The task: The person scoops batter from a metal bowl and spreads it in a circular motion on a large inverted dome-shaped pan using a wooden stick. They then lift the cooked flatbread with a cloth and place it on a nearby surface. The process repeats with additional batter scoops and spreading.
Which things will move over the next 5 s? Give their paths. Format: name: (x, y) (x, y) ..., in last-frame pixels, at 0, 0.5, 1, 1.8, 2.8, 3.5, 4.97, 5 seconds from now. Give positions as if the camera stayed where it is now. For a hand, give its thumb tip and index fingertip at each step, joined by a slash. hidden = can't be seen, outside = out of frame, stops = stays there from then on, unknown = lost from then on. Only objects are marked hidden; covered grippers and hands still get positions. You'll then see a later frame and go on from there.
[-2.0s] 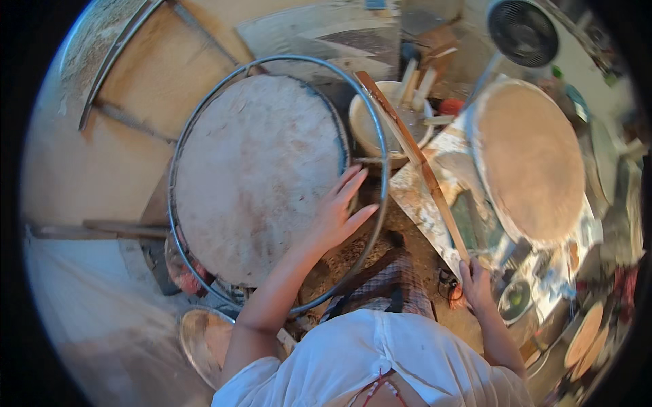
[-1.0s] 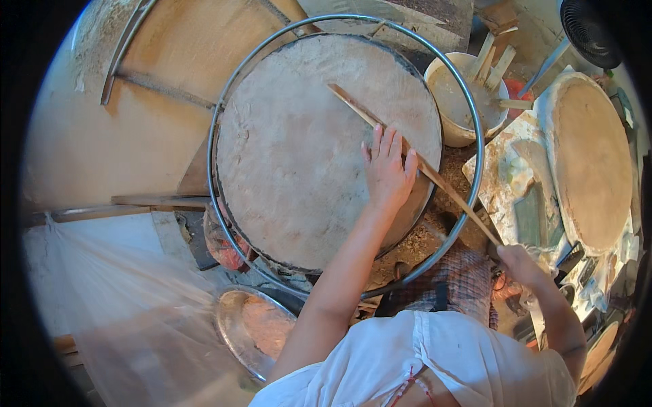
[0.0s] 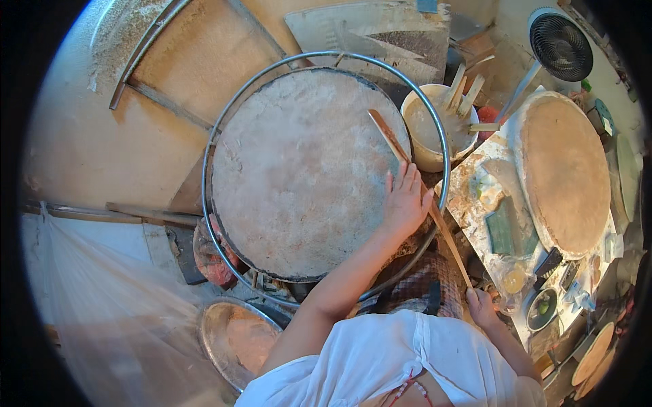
long wooden spreading stick: (428, 198) (330, 264) (374, 271) (393, 270) (399, 225) (413, 241) (441, 201) (441, 200)
left hand: (427, 192)/(417, 172) (308, 252)/(298, 238) (364, 283)/(360, 263) (384, 280)/(380, 260) (401, 215)/(381, 190) (407, 236)/(395, 207) (446, 185)/(433, 165) (444, 183)/(431, 163)
right hand: (469, 292)/(469, 303) (406, 309)/(416, 312) (442, 336)/(455, 334) (447, 341)/(456, 339) (450, 302)/(452, 315) (443, 320)/(448, 325) (467, 294)/(463, 310) (467, 293)/(463, 308)

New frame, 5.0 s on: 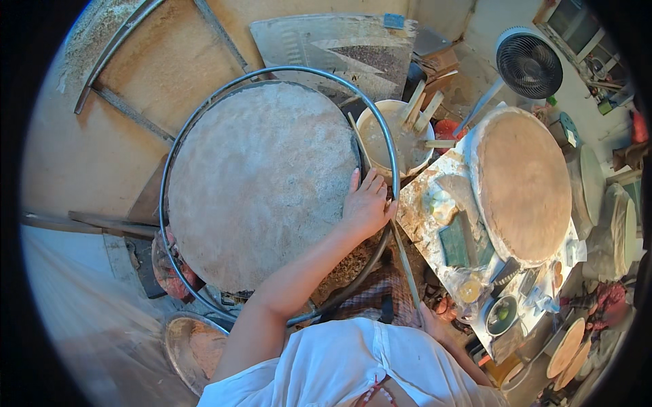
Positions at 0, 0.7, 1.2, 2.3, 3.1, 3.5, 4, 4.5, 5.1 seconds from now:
long wooden spreading stick: (391, 219) (371, 190) (310, 244) (238, 260) (426, 290) (493, 279) (508, 252) (508, 239) (505, 241)
large thin flatbread: (260, 185) (258, 184) (253, 192) (248, 195) (348, 215) stops
round domed griddle with metal ring: (264, 187) (263, 187) (258, 194) (252, 197) (348, 215) stops
left hand: (394, 203)/(381, 184) (368, 180)/(357, 160) (307, 238)/(301, 220) (234, 240)/(224, 229) unknown
right hand: (421, 306)/(418, 320) (421, 278)/(428, 290) (387, 315)/(396, 316) (324, 284)/(345, 285) (381, 323)/(388, 323) (436, 299)/(434, 302) (454, 281)/(451, 284) stops

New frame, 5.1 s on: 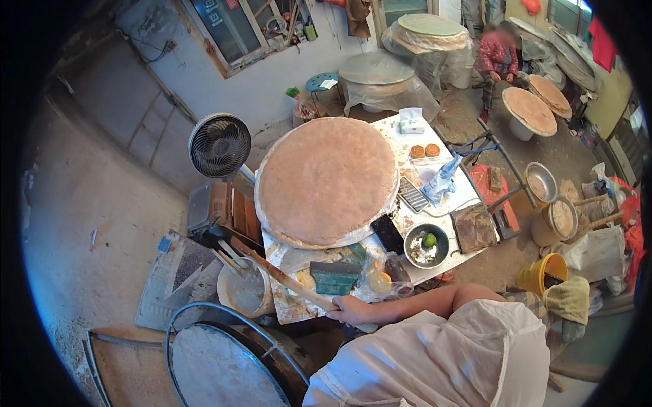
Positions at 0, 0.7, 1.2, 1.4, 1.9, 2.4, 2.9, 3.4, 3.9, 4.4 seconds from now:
long wooden spreading stick: (287, 282) (287, 288) (273, 305) (263, 299) (278, 289) (279, 286) (268, 298) stops
round domed griddle with metal ring: (228, 369) (228, 369) (228, 369) (228, 369) (228, 369) (228, 369) (228, 369) (228, 369) (228, 369) (235, 387)
left hand: outside outside (285, 401)/(303, 405) (293, 403)/(311, 406) (288, 382)/(304, 387) (288, 369)/(303, 374) (292, 381)/(309, 386) (289, 368)/(304, 375) (281, 358)/(296, 365) (312, 397)/(324, 395)
right hand: (328, 315)/(336, 313) (327, 317)/(336, 317) (293, 317)/(303, 318) (261, 297)/(266, 306) (284, 284)/(287, 295) (286, 295)/(289, 298) (272, 305)/(282, 312) (340, 285)/(339, 279) (341, 287)/(338, 274) (347, 284)/(339, 266)

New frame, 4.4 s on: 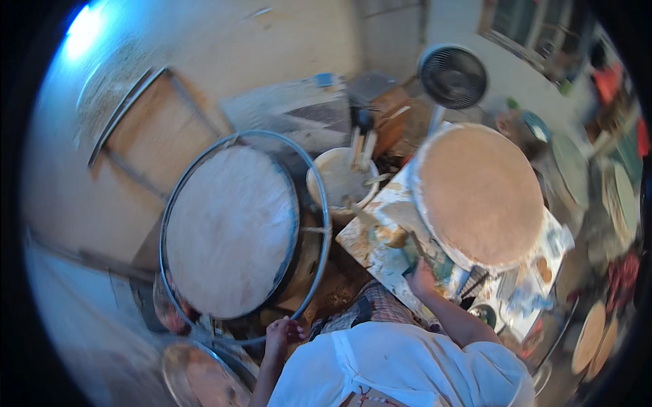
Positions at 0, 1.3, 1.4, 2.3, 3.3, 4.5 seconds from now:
large thin flatbread: (230, 230) (245, 234) (242, 234) (225, 238) (220, 236) (212, 240)
round domed griddle with metal ring: (233, 231) (250, 235) (247, 235) (238, 237) (232, 236) (226, 240)
green rectangular scraper: (413, 254) (294, 233) (293, 235) (284, 241) (260, 277) (228, 311)
left hand: (285, 316)/(295, 325) (179, 307)/(186, 312) (189, 317)/(197, 323) (209, 343)/(220, 341) (316, 319)/(322, 325) (209, 323)/(190, 321)
right hand: (410, 275)/(421, 257) (304, 241)/(321, 210) (305, 243)/(320, 211) (300, 241)/(303, 207) (261, 277)/(268, 249) (245, 297)/(245, 292)

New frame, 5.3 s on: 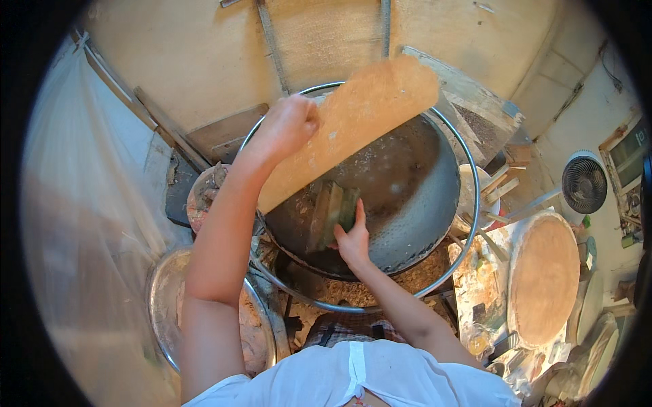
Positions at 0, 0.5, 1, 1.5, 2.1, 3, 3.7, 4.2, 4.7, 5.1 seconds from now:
large thin flatbread: (351, 122) (369, 165) (385, 142) (374, 171) (351, 216) (555, 229) (538, 279) (542, 274) stops
green rectangular scraper: (332, 216) (357, 256) (441, 273) (493, 301) hidden hidden (487, 308) stops
partly eaten yellow apple: hidden hidden hidden (484, 275) (484, 275) (484, 275) (484, 275) (484, 275) (491, 281) (564, 300)
left hand: (310, 122)/(312, 124) (364, 217)/(376, 183) (337, 181)/(344, 173) (384, 243)/(385, 241) (334, 292)/(332, 281) (465, 237)/(471, 224) (527, 251)/(526, 251) (462, 280)/(452, 260) (486, 292)/(482, 274) (547, 312)/(560, 301)
right hand: (340, 227)/(362, 200) (370, 237)/(367, 231) (459, 272)/(446, 241) (492, 320)/(500, 308) (364, 285)/(365, 278) (623, 231)/(618, 230) (536, 338)/(533, 335) (538, 307)/(540, 302) (501, 273)/(494, 281) (503, 318)/(497, 322)

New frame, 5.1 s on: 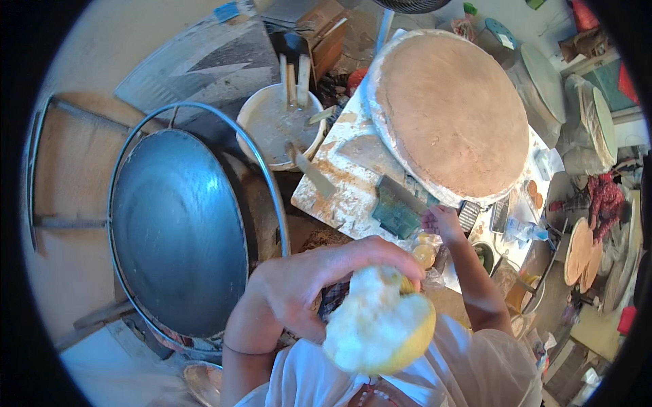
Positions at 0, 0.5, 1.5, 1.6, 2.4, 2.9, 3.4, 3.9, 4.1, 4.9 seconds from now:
partly eaten yellow apple: (379, 322) outside (359, 253) (365, 241) hidden hidden hidden hidden hidden hidden
metal ladle: hidden hidden hidden hidden hidden (264, 404) (267, 403) (276, 398) (273, 393) outside
left hand: (345, 354)/(415, 272) outside (352, 282)/(375, 238) (361, 261)/(371, 222) (343, 289)/(344, 282) (259, 383)/(256, 386) (285, 405)/(286, 404) (291, 404)/(293, 404) (287, 399)/(290, 399) outside
right hand: (431, 205)/(427, 214) (405, 247)/(401, 254) (412, 216)/(411, 224) (415, 209)/(414, 217) (316, 145)/(311, 145) (323, 158)/(313, 160) (340, 212)/(341, 216) (318, 225)/(322, 230) (310, 225)/(314, 232) (315, 187)/(321, 205)

